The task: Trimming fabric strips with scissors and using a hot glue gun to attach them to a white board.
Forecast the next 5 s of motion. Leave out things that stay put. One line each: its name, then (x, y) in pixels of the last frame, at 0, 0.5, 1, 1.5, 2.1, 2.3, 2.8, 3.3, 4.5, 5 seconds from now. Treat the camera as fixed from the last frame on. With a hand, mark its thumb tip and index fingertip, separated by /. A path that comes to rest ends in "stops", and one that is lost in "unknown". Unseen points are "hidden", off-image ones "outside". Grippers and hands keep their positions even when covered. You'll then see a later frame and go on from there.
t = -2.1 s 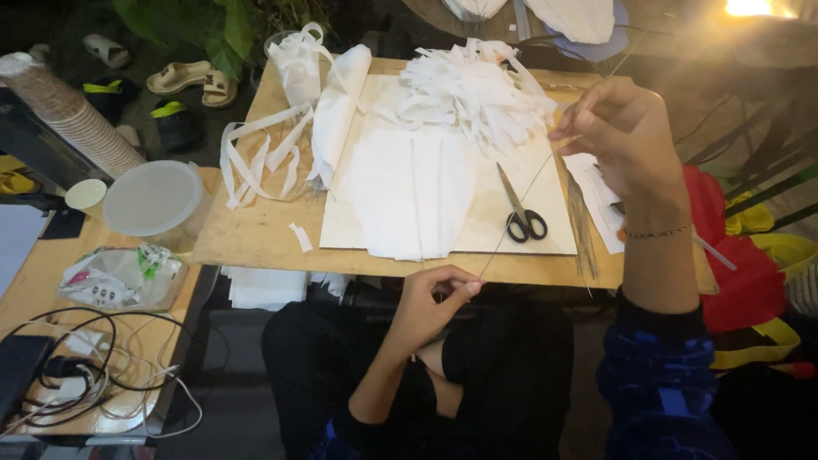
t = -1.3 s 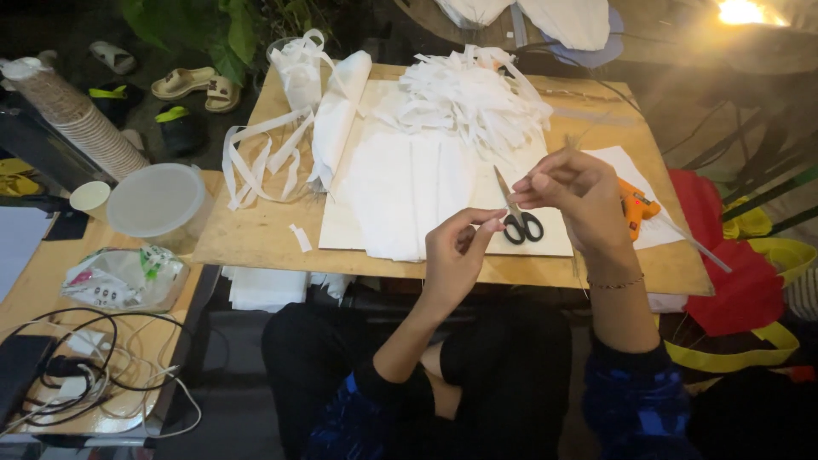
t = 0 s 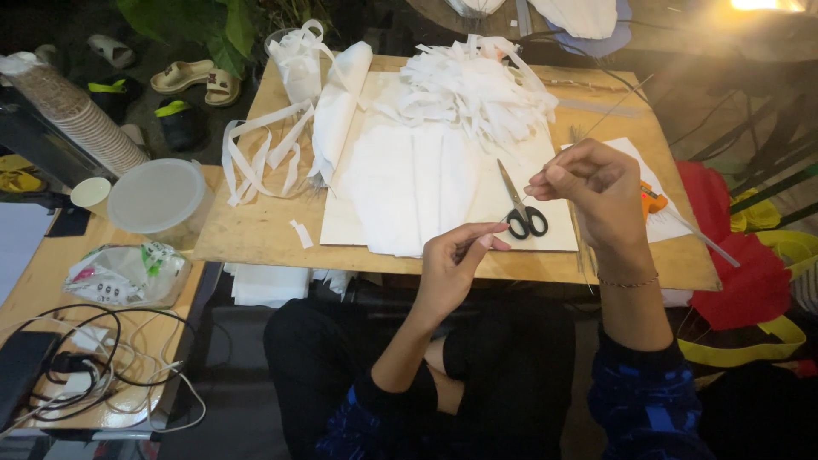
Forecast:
thin metal wire: (524, 199) (520, 189) (514, 187) (510, 190) (509, 190) (505, 196) (496, 198) (490, 194) (500, 182) (499, 184)
left hand: (493, 237)/(507, 224) (491, 233)/(505, 218) (482, 239)/(499, 226) (474, 241)/(492, 226) (474, 240)/(492, 227) (473, 240)/(491, 226) (467, 238)/(483, 224) (458, 232)/(474, 218) (501, 186)/(510, 181) (498, 191)/(512, 189)
right hand: (547, 168)/(553, 168) (532, 152)/(536, 146) (529, 160)/(533, 153) (527, 159)/(533, 153) (524, 167)/(526, 155) (513, 182)/(512, 169) (505, 178)/(508, 171) (518, 159)/(510, 161) (506, 169)/(514, 161) (503, 172)/(511, 166)

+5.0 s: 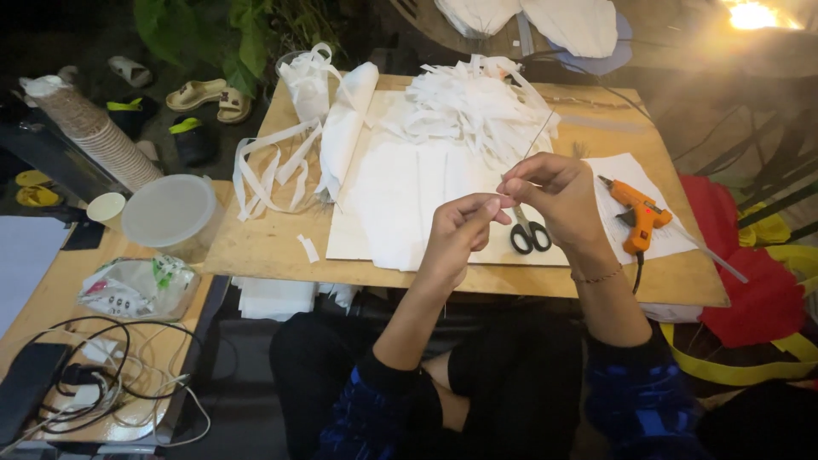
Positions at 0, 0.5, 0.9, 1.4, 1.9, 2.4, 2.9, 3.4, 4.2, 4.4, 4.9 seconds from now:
thin metal wire: (498, 195) (494, 194) (499, 189) (501, 193) (504, 182) (513, 169) (525, 155) (516, 156) (416, 238) (401, 217) (405, 228)
left hand: (496, 202)/(511, 200) (493, 201)/(503, 196) (492, 205)/(502, 200) (495, 210)/(504, 208) (491, 219)/(502, 217) (500, 253)/(501, 245) (495, 259)/(496, 247) (485, 264)/(488, 253) (384, 209)/(381, 197) (378, 175)/(378, 159) (370, 139)/(376, 130)
right hand: (502, 184)/(510, 177) (494, 179)/(501, 177) (512, 159)/(513, 156) (512, 161)/(515, 155) (518, 145)/(518, 138) (550, 104)/(543, 85) (517, 172)/(513, 170) (507, 173)/(505, 171) (424, 261)/(414, 241) (410, 233)/(398, 208) (411, 250)/(400, 218)

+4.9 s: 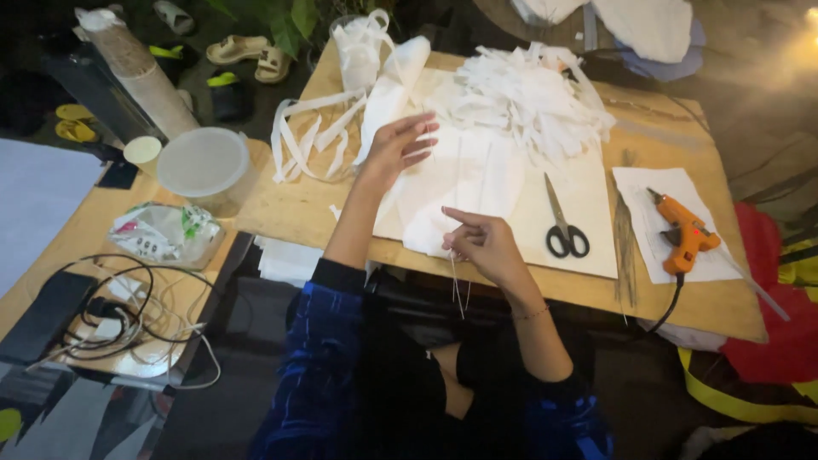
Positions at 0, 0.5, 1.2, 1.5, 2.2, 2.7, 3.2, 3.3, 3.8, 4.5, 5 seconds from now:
thin metal wire: (446, 220) (441, 216) (450, 207) (452, 211) (427, 213) (429, 213) (428, 211) (429, 213) stops
left hand: (423, 123)/(429, 115) (428, 103)/(429, 90) (446, 126)/(447, 107) (445, 128)/(446, 110) (410, 153)/(415, 133) (430, 176)/(427, 157) (434, 179)/(429, 159) (433, 180)/(429, 160) (431, 181)/(430, 160) stops
right hand: (450, 244)/(443, 209) (441, 262)/(438, 245) (460, 276)/(456, 260) (462, 276)/(459, 262) (432, 263)/(434, 251) (434, 263)/(437, 254) (428, 266)/(434, 261) (427, 275)/(434, 270) (514, 277)/(514, 277) (559, 277)/(560, 279) (589, 276)/(589, 274)

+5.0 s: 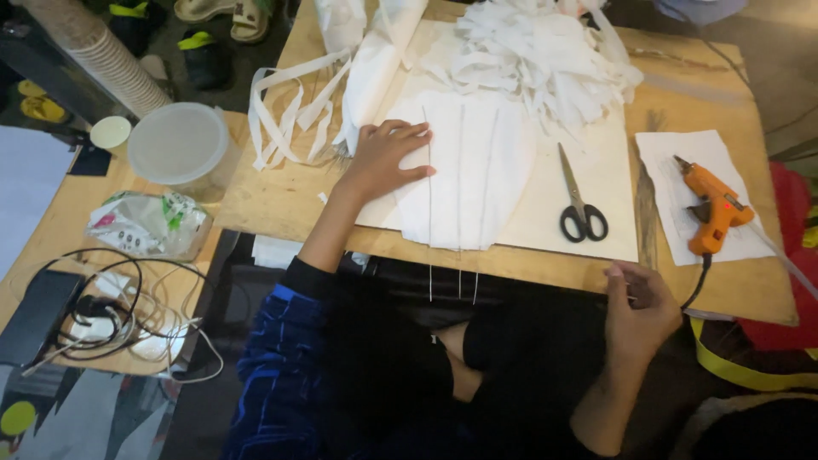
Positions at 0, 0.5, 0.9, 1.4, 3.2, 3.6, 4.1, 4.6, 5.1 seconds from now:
white fabric strip: hidden hidden hidden hidden hidden hidden outside (654, 9) (593, 140)
left hand: (434, 169)/(431, 140) (435, 170)/(434, 139) (439, 172)/(437, 139) (438, 161)/(439, 138) (427, 151)/(431, 127) (429, 151)/(434, 134) (429, 153)/(436, 140) (537, 125)/(539, 67) (563, 202)/(578, 225)
right hand: (617, 267)/(617, 264) (680, 260)/(680, 255) (696, 176)/(698, 173) (639, 40)/(635, 23) outside (646, 51)/(661, 36) outside outside (640, 65)/(645, 68)

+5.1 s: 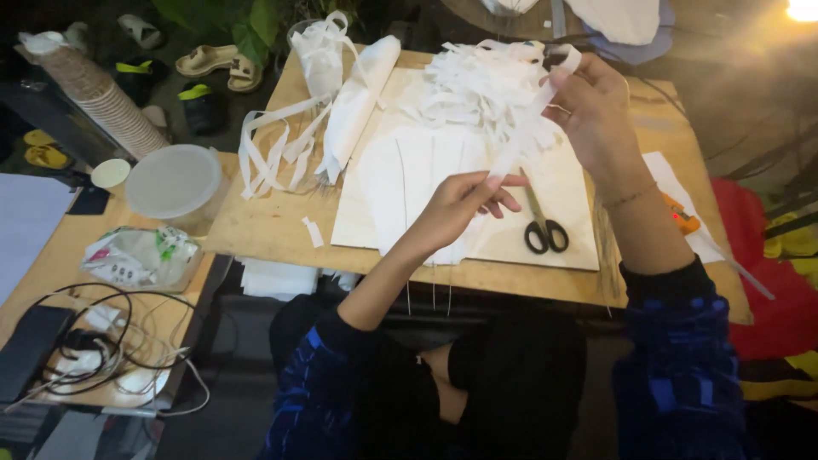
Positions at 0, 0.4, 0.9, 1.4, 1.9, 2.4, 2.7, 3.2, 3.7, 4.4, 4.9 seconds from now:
white fabric strip: (523, 130) (481, 156) (425, 191) (402, 202) (401, 203) (397, 174) (400, 173) (427, 186) (438, 199) (463, 246) (447, 231)
left hand: (501, 177)/(519, 200) (448, 236)/(462, 234) (402, 277)/(401, 286) (399, 283)/(393, 300) (400, 278)/(397, 293) (363, 264)/(368, 259) (373, 270)/(369, 259) (347, 270)/(344, 281) (349, 278)/(348, 289) (342, 342)/(327, 358) (315, 170)/(310, 185)
right hand: (553, 72)/(558, 75) (514, 80)/(517, 87) (443, 106)/(456, 110) (401, 125)/(411, 126) (396, 127)/(406, 130) (426, 82)/(443, 90) (443, 87)/(446, 71) (473, 95)/(508, 81) (504, 105)/(538, 85) (578, 152)/(633, 113) (573, 294)/(593, 275)

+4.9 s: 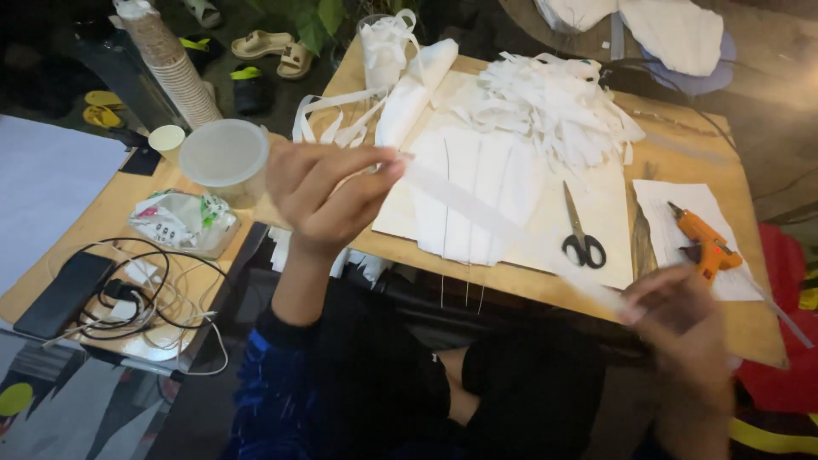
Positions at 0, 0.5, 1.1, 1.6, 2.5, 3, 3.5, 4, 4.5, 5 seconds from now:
white fabric strip: (509, 231) (493, 257) (519, 309) (499, 222) (453, 204) (453, 203) (457, 197) (568, 225) (611, 167) (605, 167)
left hand: (407, 156)/(399, 169) (471, 135)/(458, 156) (529, 246)/(527, 246) (488, 270)/(493, 269) (453, 278)/(449, 290) (450, 279)/(447, 295) (437, 265)/(430, 275) (537, 285)/(554, 298) (543, 308)/(539, 316) (443, 206)/(447, 203)
right hand: (617, 311)/(640, 295) (498, 381)/(509, 353) (523, 279)/(535, 278) (520, 175)/(528, 171) (458, 141)/(458, 137) (453, 139)/(449, 136) (472, 133)/(476, 136) (613, 177)/(615, 185) (632, 156)/(645, 147) (723, 240)/(757, 280)

